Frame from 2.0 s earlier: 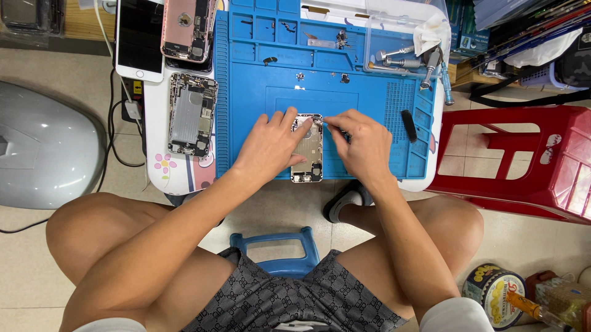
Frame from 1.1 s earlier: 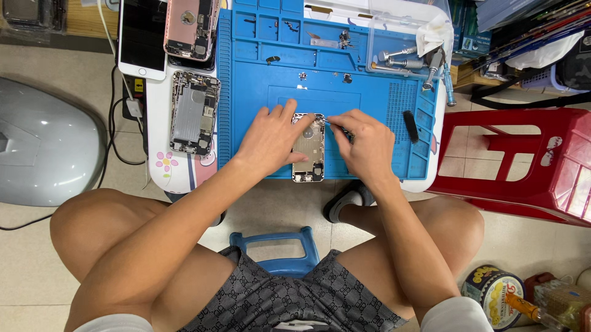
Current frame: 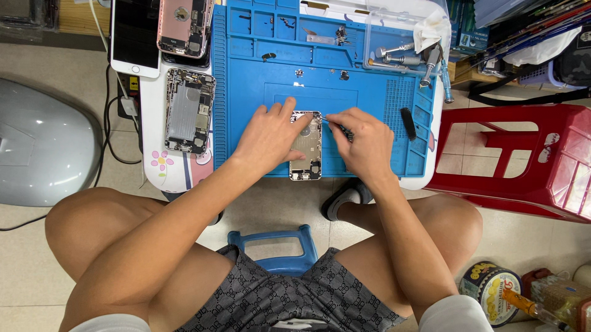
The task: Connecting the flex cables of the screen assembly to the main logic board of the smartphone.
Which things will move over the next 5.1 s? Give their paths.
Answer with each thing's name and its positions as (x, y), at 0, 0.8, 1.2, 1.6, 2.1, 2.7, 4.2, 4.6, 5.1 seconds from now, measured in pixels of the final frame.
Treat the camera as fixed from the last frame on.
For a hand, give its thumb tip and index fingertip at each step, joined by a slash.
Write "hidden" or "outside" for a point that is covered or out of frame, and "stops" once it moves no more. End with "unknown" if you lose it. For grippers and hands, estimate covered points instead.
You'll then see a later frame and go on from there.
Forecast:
blue metal tweezers: (339, 126) (351, 113) (354, 106) (363, 102) (383, 105) (384, 105) (350, 87) (347, 86) (334, 110)
tiny dark phone part: (332, 71) (332, 71) (332, 71) (332, 71) (332, 71) (332, 71) (332, 71) (328, 70) (315, 99)
right hand: (332, 120)/(326, 121) (347, 111)/(344, 106) (350, 105)/(348, 99) (363, 102)/(362, 92) (382, 104)/(383, 96) (384, 109)/(388, 102) (350, 87)/(352, 82) (345, 85)/(345, 81) (335, 110)/(332, 111)

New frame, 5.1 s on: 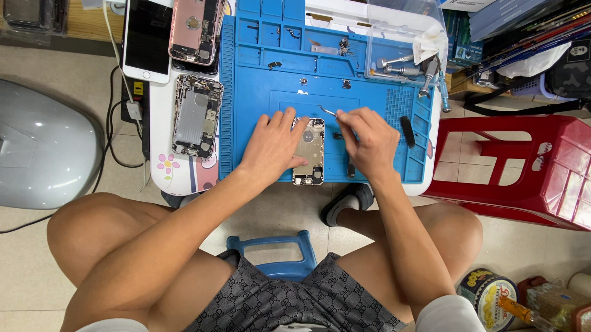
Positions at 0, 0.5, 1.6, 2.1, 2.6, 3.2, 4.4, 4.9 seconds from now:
blue metal tweezers: (338, 117) (336, 130) (335, 131) (340, 129) (340, 126) (337, 121) stops
tiny dark phone part: (320, 106) (316, 125) (318, 125) hidden hidden hidden hidden hidden
right hand: (339, 116)/(336, 118) (336, 127)/(335, 136) (337, 129)/(336, 134) (337, 128)/(334, 126) (339, 126)/(333, 125) (345, 120)/(335, 120) stops

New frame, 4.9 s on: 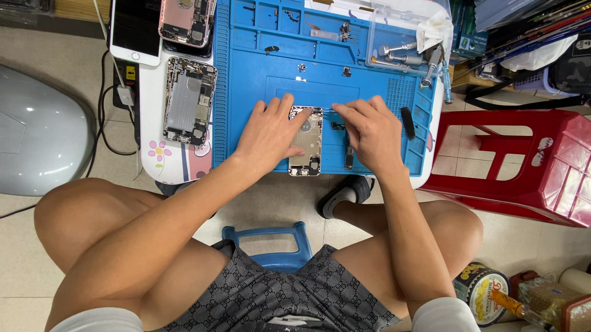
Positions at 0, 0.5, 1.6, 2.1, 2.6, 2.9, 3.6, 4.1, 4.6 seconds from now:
blue metal tweezers: (332, 110) (332, 111) (332, 111) (331, 110) (331, 109) (331, 109) (332, 110) (350, 100) (379, 103)
right hand: (345, 112)/(334, 109) (347, 114)/(334, 109) (345, 112)/(334, 108) (344, 111)/(332, 107) (345, 111)/(333, 107) (345, 111)/(333, 108) (345, 111)/(333, 107) (361, 103)/(352, 98) (383, 105)/(384, 100)

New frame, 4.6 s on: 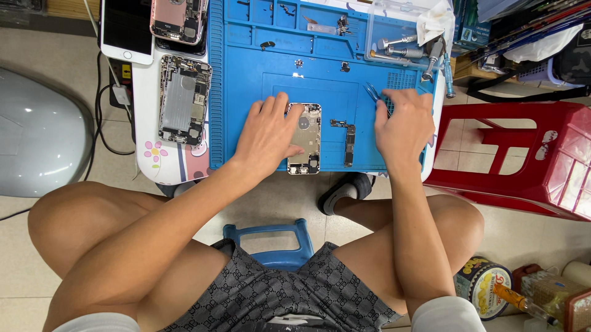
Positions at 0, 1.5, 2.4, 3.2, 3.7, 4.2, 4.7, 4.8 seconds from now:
right hand: (382, 101)/(384, 96) (311, 115)/(310, 113) (309, 123)/(310, 112) (308, 127)/(311, 111) (308, 126)/(313, 104) (310, 126)/(312, 113) stops

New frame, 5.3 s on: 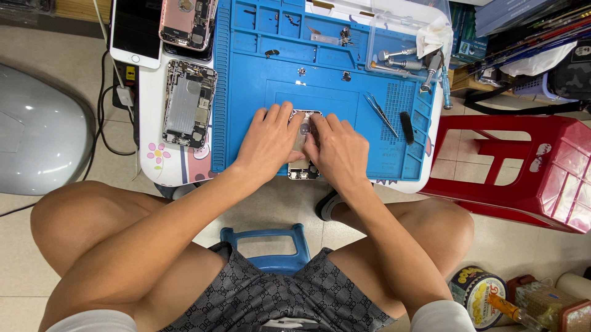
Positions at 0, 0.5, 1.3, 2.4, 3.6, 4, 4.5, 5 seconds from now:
L-shaped phone logic board: hidden hidden (351, 148) (342, 151) (316, 146) stops
right hand: (310, 136)/(314, 119) (311, 134)/(314, 118) (354, 149)/(351, 134) (345, 145)/(343, 138) (323, 123)/(322, 116) (322, 124)/(322, 115) (320, 120)/(320, 113) (318, 121)/(316, 112)

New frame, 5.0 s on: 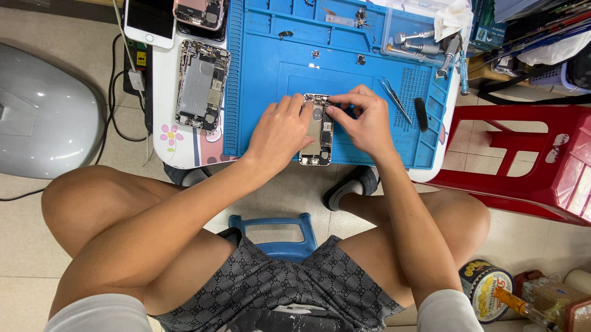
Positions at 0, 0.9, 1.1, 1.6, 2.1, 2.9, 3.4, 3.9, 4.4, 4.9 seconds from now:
left hand: (311, 140)/(308, 105) (309, 140)/(305, 101) (309, 140)/(306, 100) (309, 141)/(306, 101) (309, 141)/(306, 101) (309, 143)/(306, 106) (310, 141)/(307, 105) (310, 141)/(305, 106) (310, 140)/(308, 104) (318, 136)/(330, 121)
right hand: (331, 106)/(329, 97) (330, 109)/(329, 98) (331, 108)/(330, 97) (325, 109)/(330, 97) (323, 119)/(329, 102) (324, 122)/(329, 102) (325, 122)/(329, 102) (325, 122)/(329, 102) (330, 127)/(331, 106) (343, 145)/(342, 151)

